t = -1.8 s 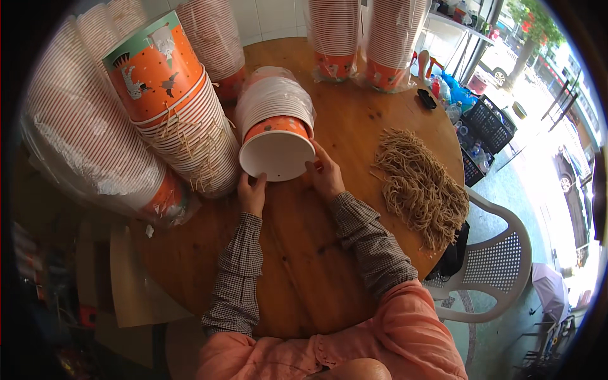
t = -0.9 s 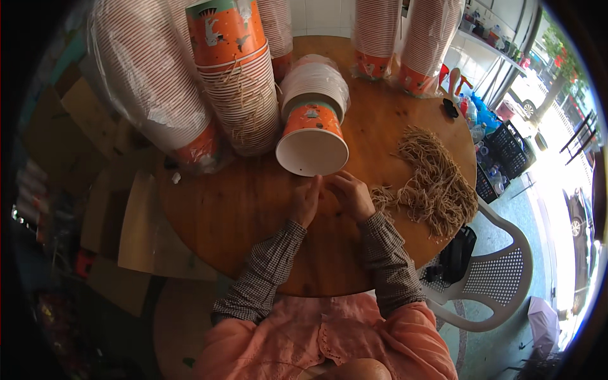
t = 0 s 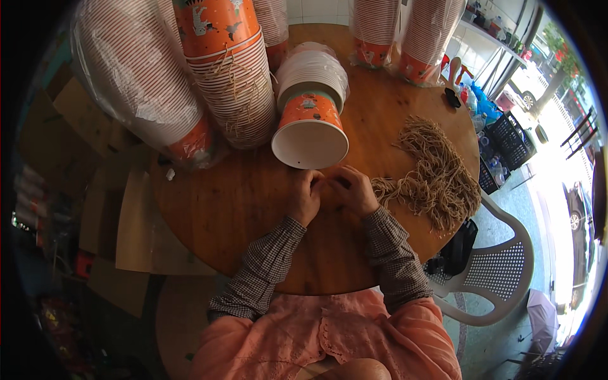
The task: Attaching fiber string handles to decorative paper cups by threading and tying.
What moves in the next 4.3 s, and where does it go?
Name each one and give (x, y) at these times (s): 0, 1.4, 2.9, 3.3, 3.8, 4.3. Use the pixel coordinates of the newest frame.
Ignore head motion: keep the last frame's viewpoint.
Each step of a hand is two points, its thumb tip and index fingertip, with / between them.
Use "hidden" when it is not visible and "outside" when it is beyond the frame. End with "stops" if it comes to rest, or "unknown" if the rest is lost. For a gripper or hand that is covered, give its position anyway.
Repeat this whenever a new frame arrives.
single tan fiber string: (326, 177) (351, 144) (332, 160) (330, 161) (350, 167) (368, 173)
bundle of tan fiber strings: (437, 174) (437, 174) (437, 174) (437, 174) (441, 174) (426, 165)
left hand: (324, 180)/(322, 176) (336, 163)/(328, 144) (332, 170)/(325, 157) (323, 168)/(324, 158) (321, 170)/(320, 165) (312, 166)/(311, 164)
right hand: (333, 182)/(334, 176) (361, 145)/(358, 145) (335, 162)/(337, 160) (333, 164)/(335, 161) (372, 158)/(371, 157) (447, 149)/(446, 138)

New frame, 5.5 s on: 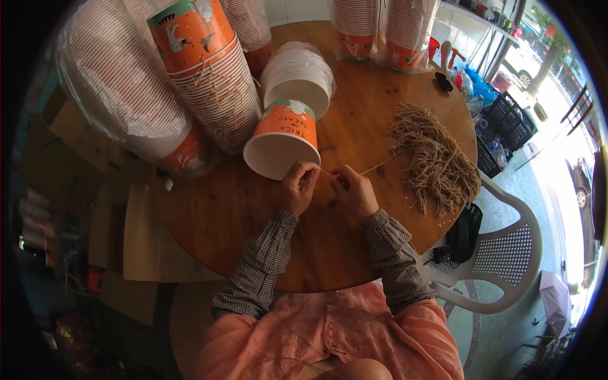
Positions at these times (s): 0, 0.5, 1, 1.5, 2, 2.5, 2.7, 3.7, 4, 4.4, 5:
single tan fiber string: (330, 173) (335, 172) (337, 173) (339, 175) (345, 181) (331, 171) (332, 162) (340, 166) (333, 167) (330, 173) (335, 175)
left hand: (318, 170)/(319, 167) (323, 172)/(320, 160) (326, 176)/(325, 160) (331, 177)/(331, 172) (324, 172)/(322, 171) (321, 167)/(319, 171) (321, 167)/(319, 173) (326, 174)/(324, 170) (324, 172)/(321, 171) (327, 176)/(329, 175) (329, 177)/(330, 175)
right hand: (334, 182)/(334, 172) (330, 177)/(329, 171) (335, 173)/(335, 173) (337, 168)/(337, 177) (356, 159)/(356, 164) (334, 183)/(333, 172) (336, 176)/(336, 162) (351, 166)/(354, 165) (348, 167)/(351, 165) (334, 178)/(335, 173) (338, 170)/(339, 168)

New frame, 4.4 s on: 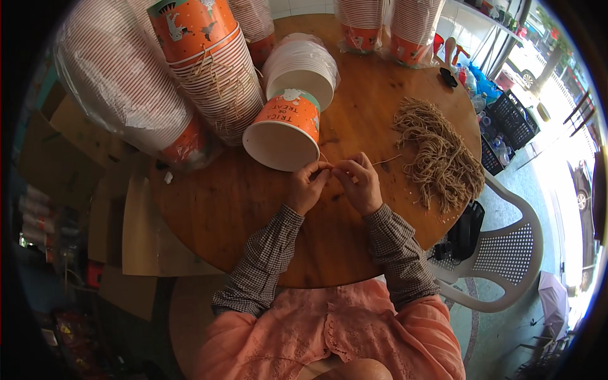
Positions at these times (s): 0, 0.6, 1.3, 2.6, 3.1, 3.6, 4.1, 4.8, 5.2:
orange decorated paper cup: (283, 131) (297, 130) (296, 131) stops
left hand: (331, 169)/(333, 168) (332, 171)/(333, 168) (328, 165)/(328, 164) (323, 167)/(327, 164) (322, 167)/(327, 165) (326, 166)/(328, 163) (319, 160)/(320, 159) (319, 160)/(318, 160) (325, 171)/(332, 173)

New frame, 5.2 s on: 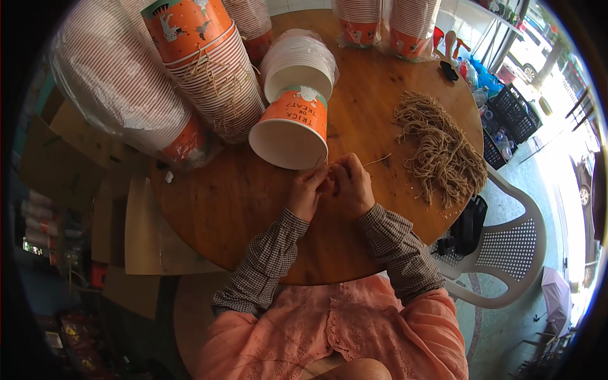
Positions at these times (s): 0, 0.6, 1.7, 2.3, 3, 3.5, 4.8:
orange decorated paper cup: (291, 128) (289, 129) (356, 134) (380, 146) (345, 167) (324, 191) (306, 190)
single tan fiber string: (330, 166) (338, 197) (352, 217) (362, 210) (372, 177) (345, 156) (339, 186)
left hand: (325, 167)/(332, 169) (323, 165)/(327, 168) (353, 174)/(356, 178) (344, 176)/(349, 180) (309, 172)/(311, 166) (275, 195)/(275, 195) (266, 179)/(272, 166)
right hand: (338, 166)/(338, 166) (328, 219)/(325, 210) (352, 251)/(348, 247) (379, 228)/(379, 224) (418, 174)/(413, 169) (396, 126)/(393, 118) (409, 175)/(398, 167)

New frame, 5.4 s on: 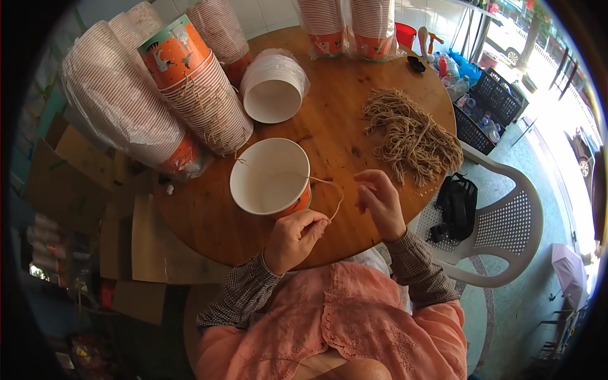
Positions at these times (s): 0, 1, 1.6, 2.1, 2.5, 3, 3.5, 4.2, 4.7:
single tan fiber string: (323, 181) (316, 195) (316, 196) (298, 129) (293, 190) (288, 188) (288, 196) (290, 198) (301, 194)
left hand: (325, 222)/(327, 219) (322, 211)/(318, 220) (320, 215)/(313, 214) (299, 204)/(295, 184) (277, 197)/(275, 182) (279, 200)/(277, 185) (284, 202)/(281, 193) (288, 200)/(285, 195) (290, 198)/(284, 199)
right hand: (359, 189)/(356, 178) (331, 220)/(333, 215) (332, 218)/(335, 215) (354, 127)/(352, 127) (302, 193)/(302, 188) (298, 192)/(300, 187) (297, 201)/(300, 195) (296, 200)/(299, 194) (311, 195)/(311, 186)

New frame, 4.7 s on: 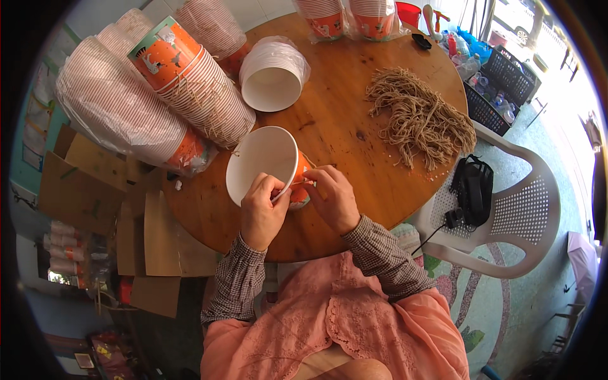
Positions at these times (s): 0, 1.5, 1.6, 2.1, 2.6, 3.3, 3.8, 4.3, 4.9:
orange decorated paper cup: (268, 168) (262, 170) (262, 170) (263, 171) (263, 171) (267, 162) (275, 164) (278, 173) (287, 174)
single tan fiber string: (300, 183) (278, 160) (279, 161) (284, 160) (273, 156) (285, 167) (294, 173) (285, 172) (279, 178)
left hand: (289, 188)/(282, 189) (273, 171)/(277, 164) (279, 173)/(280, 166) (283, 177)/(282, 174) (282, 178)/(284, 175) (284, 176)/(289, 177) (287, 179)/(289, 177) (276, 183)/(278, 186) (281, 181)/(288, 178)
right hand: (312, 184)/(311, 174) (278, 161)/(279, 158) (278, 159)/(279, 158) (277, 149)/(283, 154) (272, 156)/(287, 161) (301, 177)/(297, 160) (304, 165)/(306, 163) (307, 156)/(309, 159) (282, 179)/(279, 172)

